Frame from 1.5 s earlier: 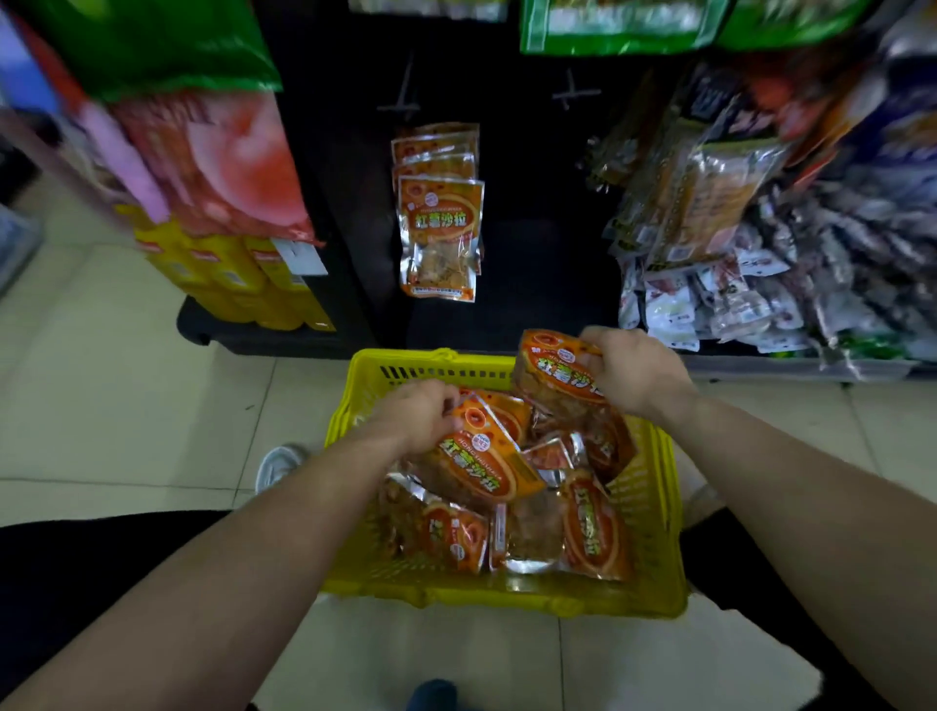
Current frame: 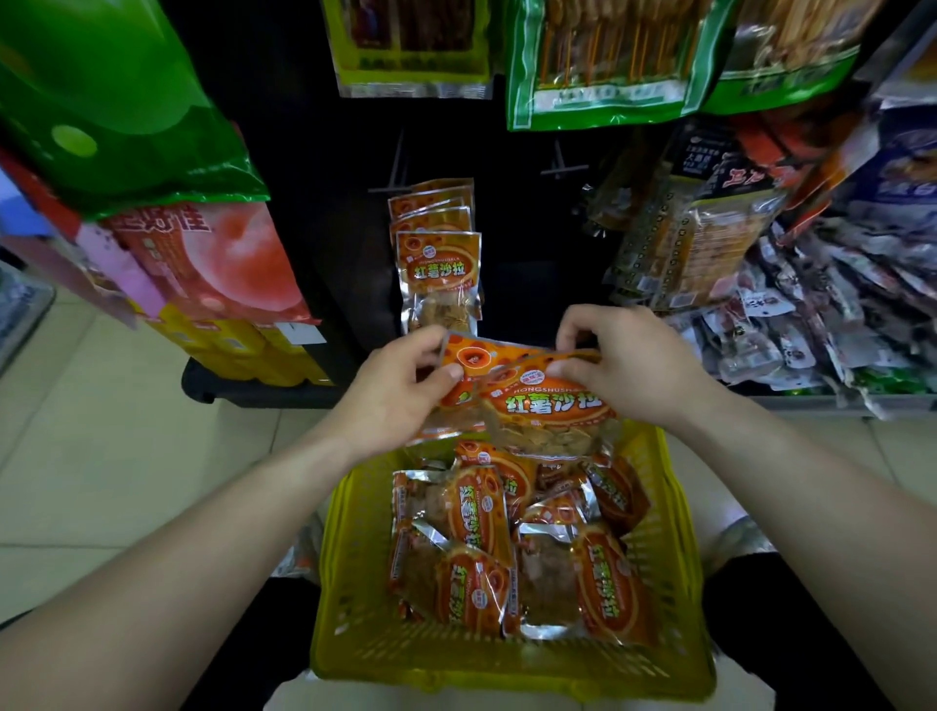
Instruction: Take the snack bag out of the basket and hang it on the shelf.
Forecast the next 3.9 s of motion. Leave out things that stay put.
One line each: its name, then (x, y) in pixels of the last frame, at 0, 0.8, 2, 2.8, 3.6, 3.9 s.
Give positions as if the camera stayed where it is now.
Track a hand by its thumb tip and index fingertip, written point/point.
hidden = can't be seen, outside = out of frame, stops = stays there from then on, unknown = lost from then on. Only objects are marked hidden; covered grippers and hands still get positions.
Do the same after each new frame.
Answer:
orange snack bag: (545, 406) (517, 418) (485, 398) (455, 309) (441, 297) (440, 299)
orange snack bag: (460, 384) (459, 354) hidden hidden hidden hidden
left hand: (461, 362)/(473, 353) (474, 359)/(471, 351) (439, 357)/(439, 345) (450, 373)/(450, 346) (455, 352)/(442, 311) (446, 360)/(439, 320)
right hand: (544, 368)/(568, 358) (548, 362)/(557, 360) (493, 364)/(494, 358) (462, 283)/(456, 266) (492, 301)/(491, 245) (504, 328)/(508, 274)

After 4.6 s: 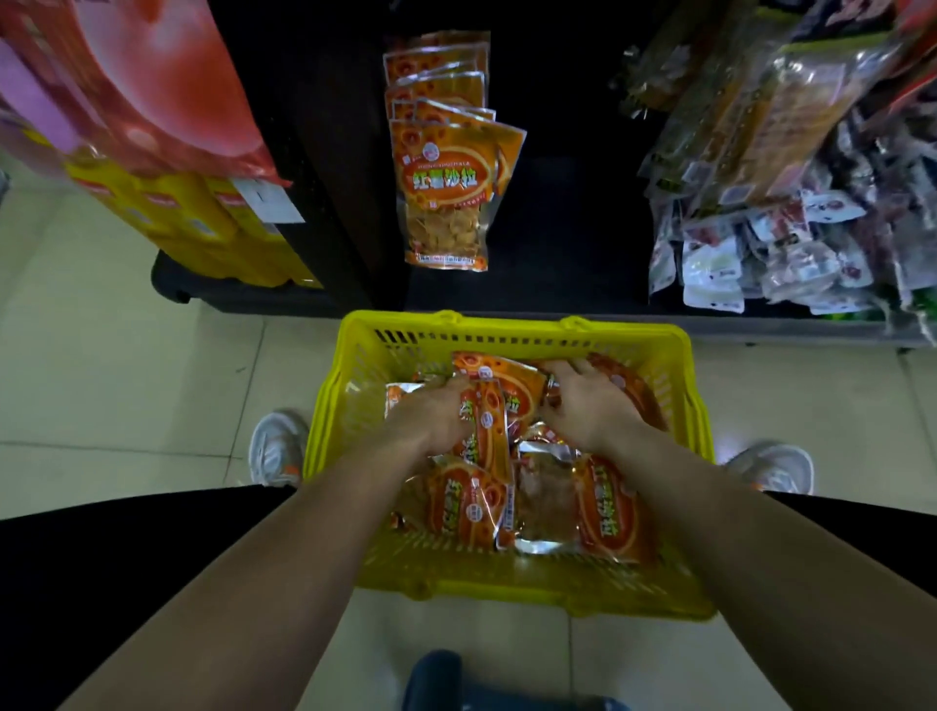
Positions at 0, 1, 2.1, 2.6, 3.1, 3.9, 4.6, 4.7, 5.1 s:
orange snack bag: (508, 390) (555, 328) (578, 274) (571, 285) (495, 269) (496, 290) (538, 184) (515, 173) (439, 219)
orange snack bag: (471, 425) (470, 375) (457, 203) (443, 191) hidden hidden hidden hidden hidden
left hand: (475, 425)/(469, 371) (439, 340)/(430, 339) (437, 172)/(455, 161) (484, 227)/(456, 162) (428, 182)/(445, 163) (461, 209)/(465, 220) (419, 284)/(418, 265) (420, 280)/(417, 261) (450, 279)/(450, 258)
right hand: (537, 408)/(544, 367) (609, 273)/(605, 270) (620, 166)/(616, 164) (612, 139)/(627, 154) (590, 164)/(589, 171) (529, 246)/(531, 236) (568, 114)/(566, 109) (538, 98)/(534, 95) (446, 174)/(445, 163)

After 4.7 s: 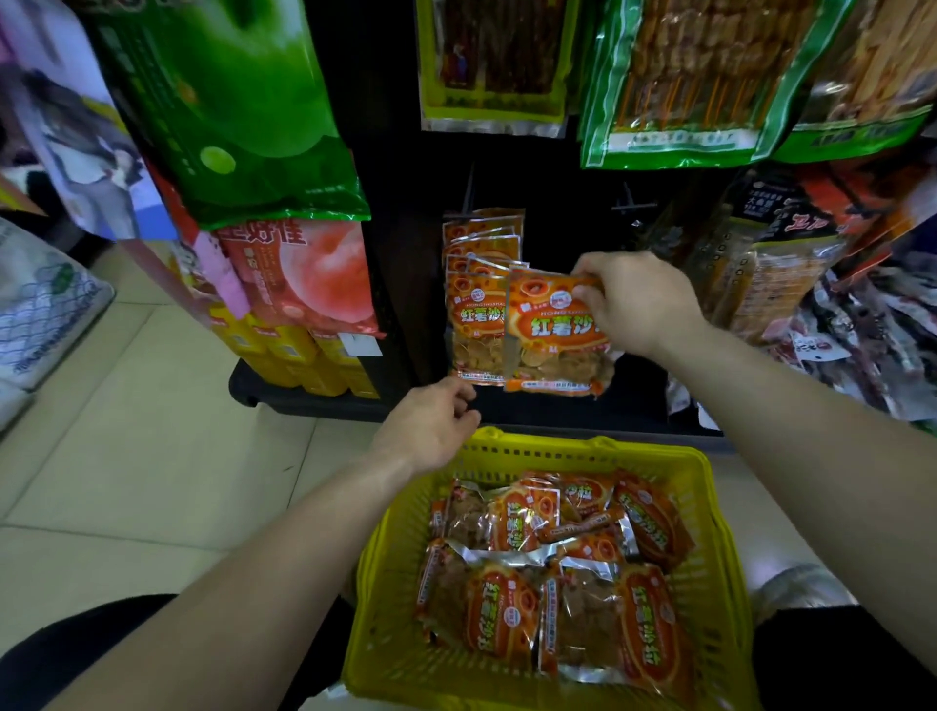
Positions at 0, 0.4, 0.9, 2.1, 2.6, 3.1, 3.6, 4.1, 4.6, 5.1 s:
orange snack bag: (558, 334) (485, 349) stops
orange snack bag: (615, 623) (615, 623) (615, 623) (615, 623) (615, 623) (608, 625) (623, 600) (594, 607) (599, 536) (691, 503)
orange snack bag: (482, 605) (482, 605) (482, 605) (482, 605) (482, 605) (492, 589) (504, 545) (503, 548) (492, 540) (489, 455)
left hand: (477, 408)/(473, 390) (492, 399)/(492, 380) (486, 391)/(478, 353) (494, 507)/(480, 460) (521, 567)/(506, 527) (505, 547)/(485, 545) (495, 500)/(483, 505) (501, 505)/(484, 512) (498, 498)/(492, 493) (492, 424)/(476, 418)
right hand: (574, 285)/(571, 280) (493, 316)/(492, 307) (496, 316)/(491, 293) (595, 485)/(600, 441) (583, 564)/(590, 524) (597, 561)/(619, 524) (623, 534)/(626, 526) (624, 571)/(612, 548) (628, 499)/(612, 497) (654, 445)/(640, 440)

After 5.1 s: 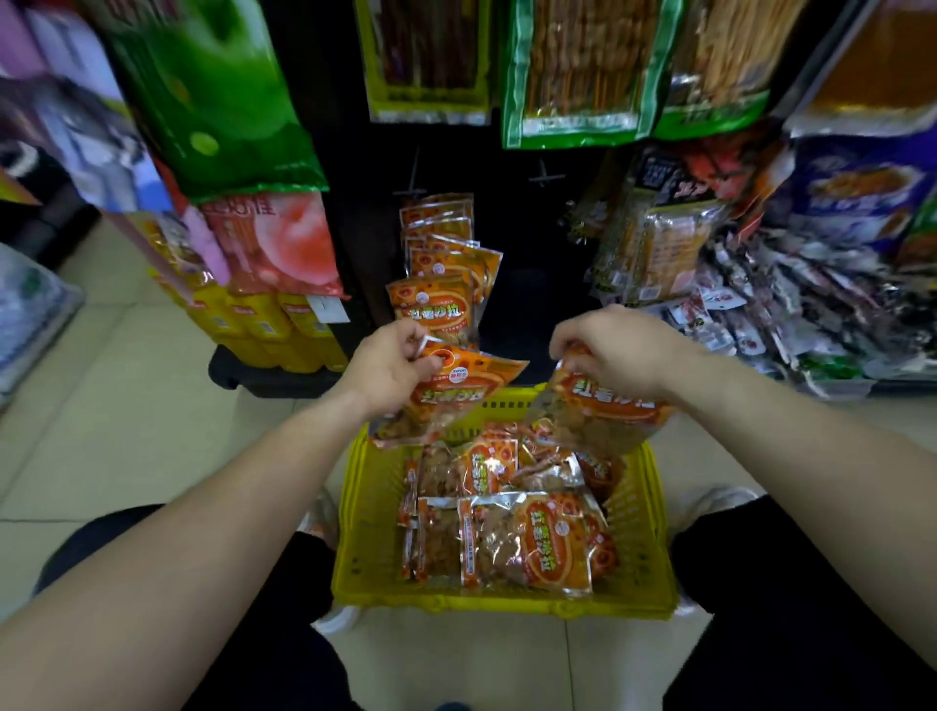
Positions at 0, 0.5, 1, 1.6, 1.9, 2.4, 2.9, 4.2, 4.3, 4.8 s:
orange snack bag: (600, 409) (533, 374) (520, 354) (496, 345) (502, 349) (491, 342) (494, 342) (485, 309) (471, 314) (439, 329)
orange snack bag: (444, 391) (467, 361) (472, 341) (455, 299) (457, 287) hidden hidden hidden hidden hidden
left hand: (442, 360)/(428, 356) (480, 339)/(473, 335) (499, 315)/(496, 317) (451, 290)/(466, 287) (472, 297)/(470, 277) (467, 284)/(465, 273) (476, 286)/(473, 278) (406, 365)/(406, 355) (410, 364)/(414, 355) (434, 368)/(436, 351)
right hand: (565, 361)/(555, 359) (500, 348)/(521, 328) (490, 338)/(518, 326) (526, 315)/(527, 318) (524, 309)/(531, 309) (530, 299)/(526, 303) (536, 304)/(528, 307) (487, 270)/(481, 262) (473, 274)/(466, 265) (438, 298)/(430, 289)

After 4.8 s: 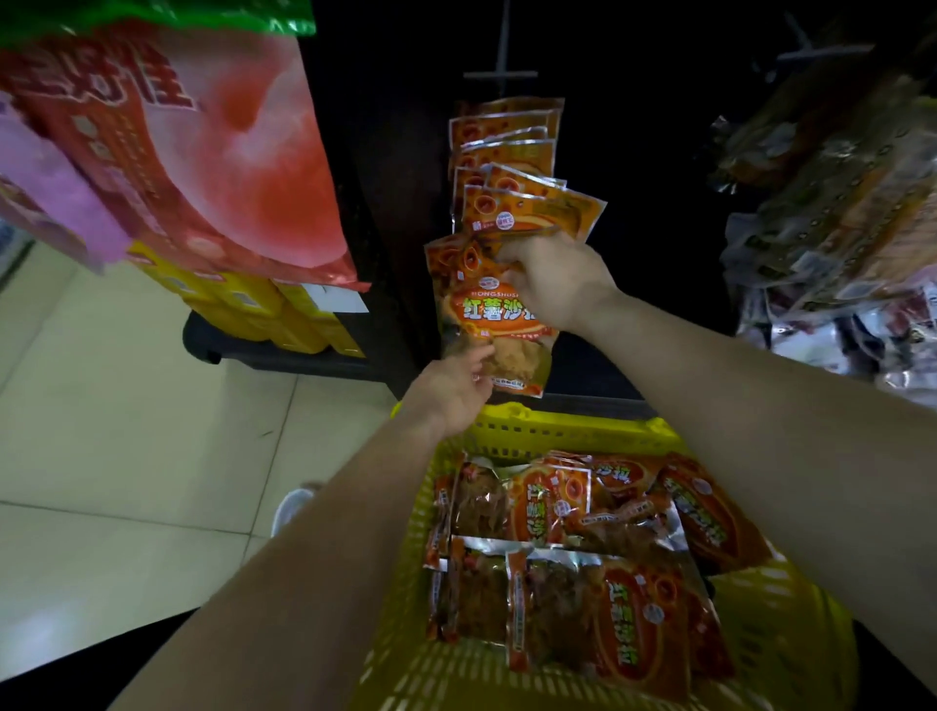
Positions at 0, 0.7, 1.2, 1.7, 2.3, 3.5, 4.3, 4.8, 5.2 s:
orange snack bag: (600, 622) (600, 622) (600, 622) (600, 622) (600, 622) (613, 593) (597, 566) (637, 508) (801, 498)
orange snack bag: (480, 592) (480, 592) (480, 592) (480, 592) (480, 592) (480, 592) (494, 597) (503, 556) (527, 455)
left hand: (490, 375)/(492, 346) (495, 370)/(493, 354) (490, 366)/(481, 332) (504, 434)/(503, 413) (530, 581)/(521, 538) (524, 566)/(506, 531) (522, 564)/(511, 517) (525, 538)/(517, 517) (530, 436)/(537, 406)
right hand: (508, 273)/(493, 255) (504, 281)/(495, 261) (518, 305)/(526, 239) (626, 405)/(632, 355) (628, 601)/(623, 549) (656, 546)/(653, 499) (659, 545)/(663, 506) (722, 459)/(718, 457) (887, 413)/(848, 399)

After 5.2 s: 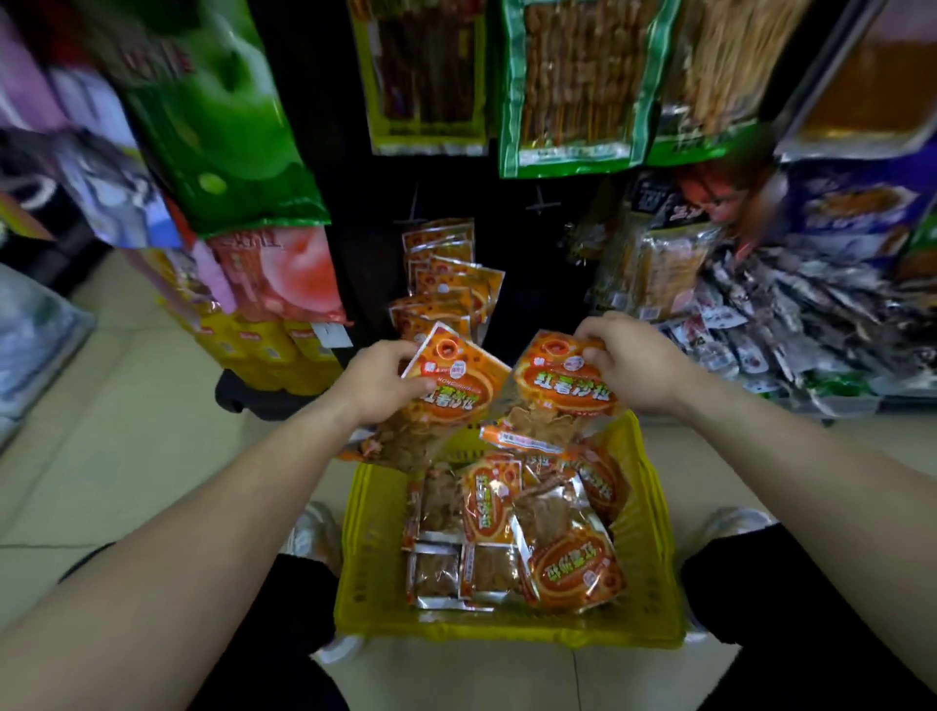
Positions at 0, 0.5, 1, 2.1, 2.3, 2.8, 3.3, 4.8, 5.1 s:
orange snack bag: (553, 390) (542, 366) (517, 348) (505, 337) (504, 337) (504, 344) (506, 349) (556, 325) (555, 319)
orange snack bag: (436, 396) (480, 320) (482, 291) (481, 271) hidden hidden hidden hidden hidden
left hand: (436, 384)/(437, 368) (482, 313)/(494, 296) (493, 316)/(479, 289) (469, 290)/(478, 296) (469, 291)/(480, 296) (471, 297)/(480, 307) (480, 306)/(486, 319) (456, 365)/(453, 345) (489, 352)/(486, 335)
right hand: (582, 348)/(572, 346) (545, 312)/(548, 306) (521, 304)/(541, 298) (540, 297)/(541, 302) (540, 303)/(544, 304) (540, 308)/(543, 315) (525, 313)/(530, 316) (583, 284)/(578, 280) (582, 283)/(577, 280)

